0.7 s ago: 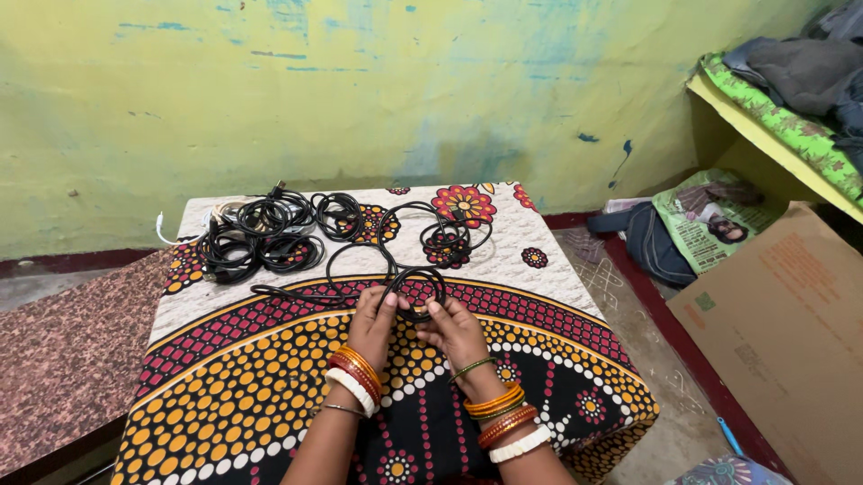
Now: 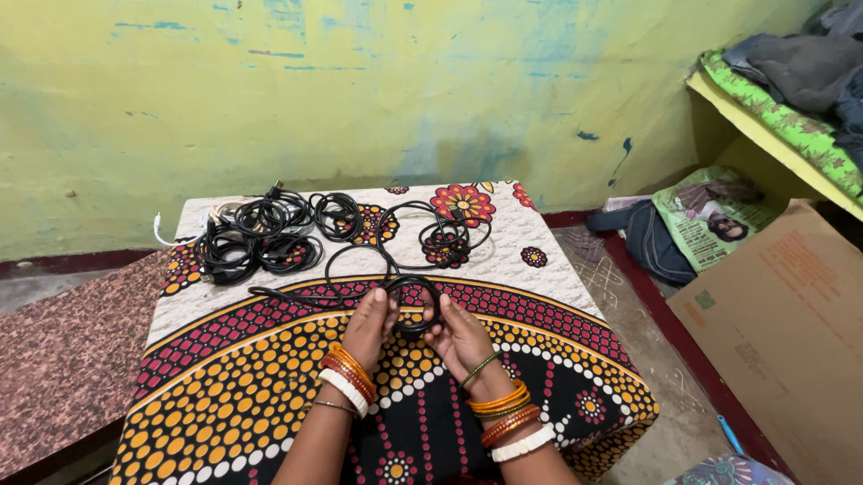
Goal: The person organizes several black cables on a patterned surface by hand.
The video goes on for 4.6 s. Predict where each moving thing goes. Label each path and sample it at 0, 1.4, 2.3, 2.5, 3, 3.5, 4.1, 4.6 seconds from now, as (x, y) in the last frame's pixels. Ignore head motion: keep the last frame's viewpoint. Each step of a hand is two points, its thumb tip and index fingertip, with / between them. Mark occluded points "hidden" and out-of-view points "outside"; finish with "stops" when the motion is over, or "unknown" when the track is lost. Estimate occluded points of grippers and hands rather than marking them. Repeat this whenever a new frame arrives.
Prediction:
black cable: (411, 304) (433, 293) (463, 249) (450, 267) (411, 290) (416, 310) (458, 269) (449, 265)
left hand: (380, 290)/(395, 311) (432, 287)/(428, 280) (422, 283)/(436, 271) (418, 285)/(440, 279) (389, 283)/(390, 280) (411, 311)/(411, 302) (399, 286)/(394, 278) (426, 302)/(430, 302)
right hand: (447, 297)/(425, 297) (439, 299)/(432, 259) (489, 260)/(475, 253) (467, 287)/(457, 278) (429, 311)/(448, 284) (424, 315)/(419, 289) (491, 268)/(474, 260) (474, 284)/(461, 273)

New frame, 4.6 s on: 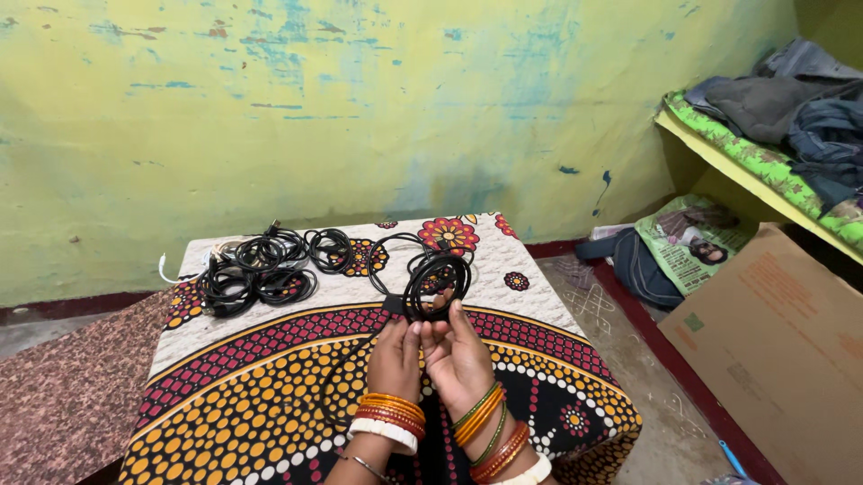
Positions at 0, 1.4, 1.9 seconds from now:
black cable: (437, 287) (411, 320) (423, 311)
left hand: (416, 321)/(420, 322) (379, 304)/(397, 318) (387, 312)/(382, 325)
right hand: (460, 305)/(449, 295) (437, 321)/(421, 314) (452, 312)/(441, 309)

